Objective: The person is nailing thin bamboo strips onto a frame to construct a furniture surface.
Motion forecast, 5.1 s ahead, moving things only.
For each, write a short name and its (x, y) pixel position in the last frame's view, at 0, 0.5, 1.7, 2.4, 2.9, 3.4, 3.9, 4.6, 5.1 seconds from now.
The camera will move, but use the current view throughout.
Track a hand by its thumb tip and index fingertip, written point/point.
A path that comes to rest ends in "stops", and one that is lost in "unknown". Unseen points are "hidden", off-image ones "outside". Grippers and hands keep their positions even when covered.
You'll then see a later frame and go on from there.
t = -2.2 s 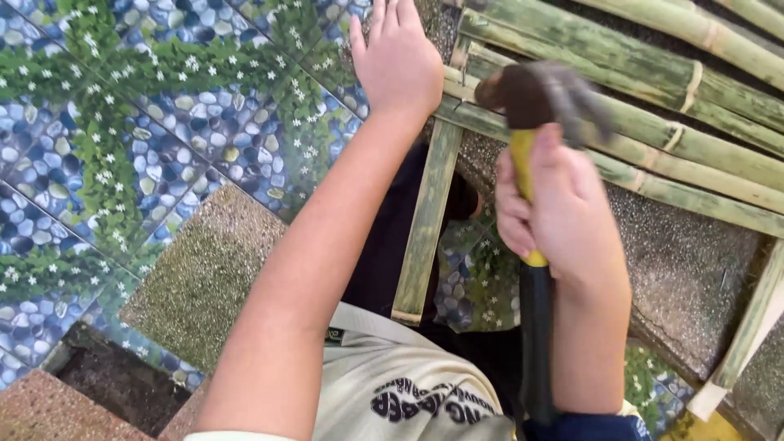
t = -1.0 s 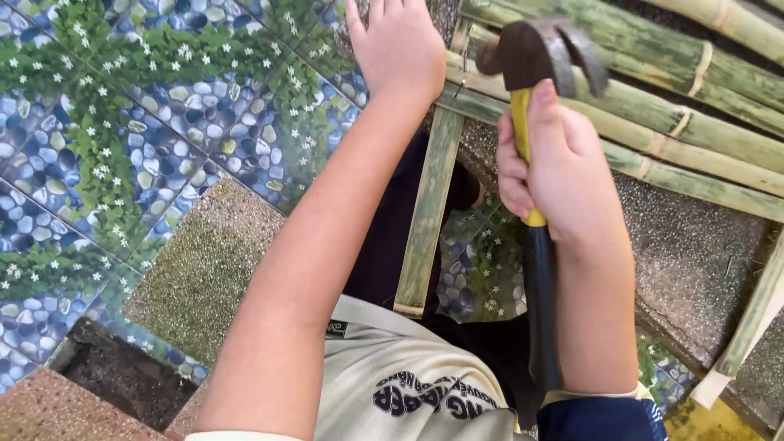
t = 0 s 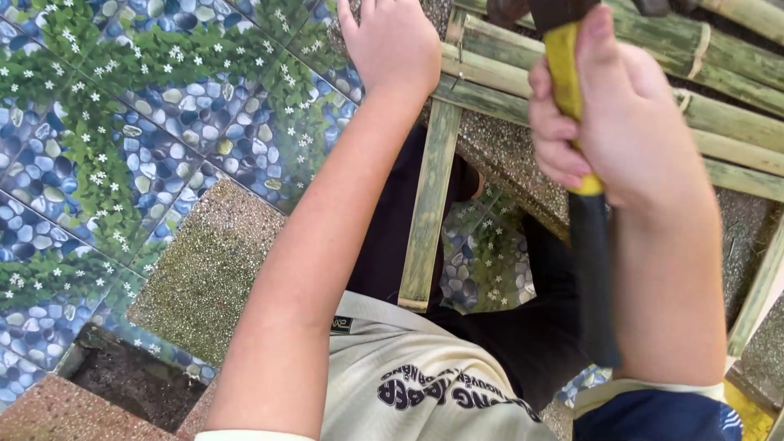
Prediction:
claw hammer with yellow and black handle: (579, 153) (556, 181) (581, 144) (570, 152) (564, 144) (601, 132) (582, 141) (554, 170) (587, 185)
left hand: (405, 21)/outside (406, 18)/outside (403, 21)/outside (405, 21)/outside (405, 23)/(410, 1) (405, 18)/outside (402, 21)/outside (403, 17)/outside (400, 19)/outside
right hand: (572, 21)/(533, 112) (533, 67)/(512, 144) (575, 27)/(540, 101) (547, 45)/(529, 113) (505, 18)/(500, 96) (504, 8)/(511, 87) (515, 10)/(515, 88) (517, 48)/(509, 126) (575, 45)/(537, 134)

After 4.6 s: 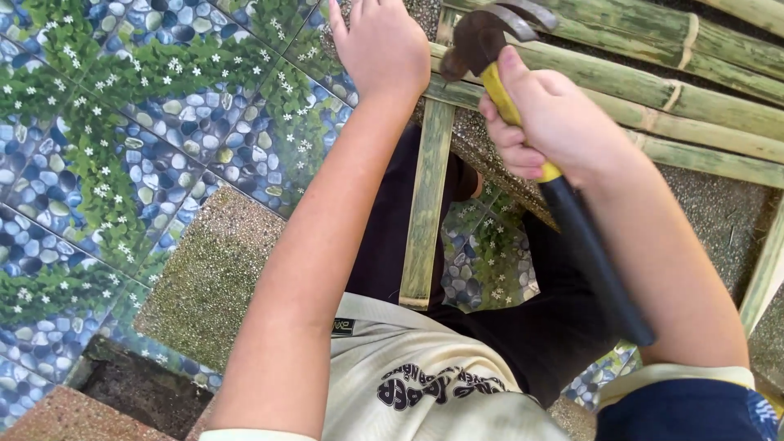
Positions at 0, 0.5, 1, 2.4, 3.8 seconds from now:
claw hammer with yellow and black handle: (544, 164) (574, 177) (534, 189) (553, 179) (537, 211)
right hand: (502, 47)/(498, 123) (554, 42)/(524, 129) (534, 55)/(509, 135) (507, 66)/(503, 143) (476, 111)/(479, 175)

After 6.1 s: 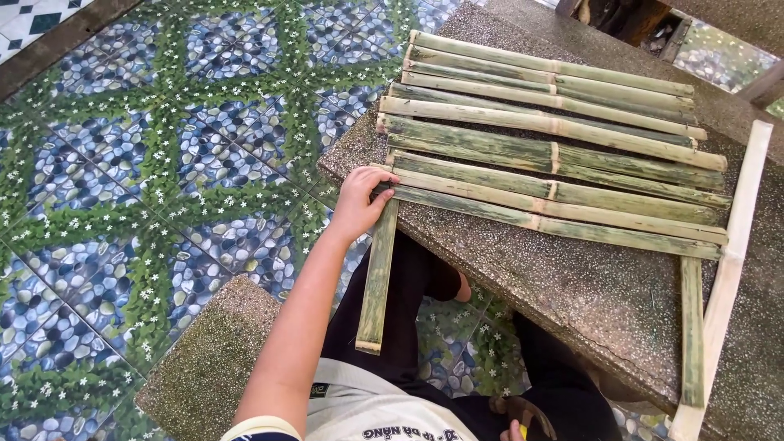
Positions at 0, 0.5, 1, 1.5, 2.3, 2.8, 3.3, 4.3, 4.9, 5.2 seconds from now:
claw hammer with yellow and black handle: hidden hidden (494, 421) (431, 258) (424, 195) (425, 223) (437, 219) (437, 217) (414, 221) (423, 213)
left hand: (392, 192)/(395, 184) (391, 189)/(393, 183) (361, 175)/(384, 174) (367, 149)/(363, 133) (363, 158)/(353, 131) (354, 157)/(347, 130) (354, 157)/(350, 131) (361, 143)/(356, 126) (365, 152)/(357, 129) (364, 154)/(356, 130)

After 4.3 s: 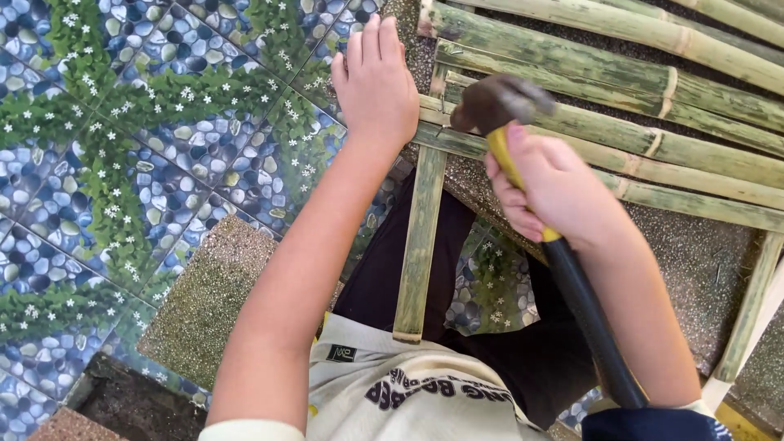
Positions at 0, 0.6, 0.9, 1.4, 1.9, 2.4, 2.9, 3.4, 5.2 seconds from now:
claw hammer with yellow and black handle: (548, 230) (509, 231) (523, 218) (578, 195) (547, 196) (567, 215) (541, 200) (563, 213) (523, 204)
left hand: (398, 54)/(390, 20) (401, 66)/(392, 25) (398, 70)/(389, 27) (395, 65)/(390, 24) (398, 70)/(386, 27) (395, 69)/(390, 29) (396, 71)/(387, 39) (397, 68)/(386, 32) (388, 68)/(395, 69)
right hand: (504, 130)/(495, 184) (476, 134)/(465, 192) (509, 121)/(480, 174) (552, 105)/(527, 175) (517, 95)/(495, 162) (527, 122)/(516, 188) (515, 126)/(508, 185) (548, 124)/(525, 191) (490, 132)/(493, 195)

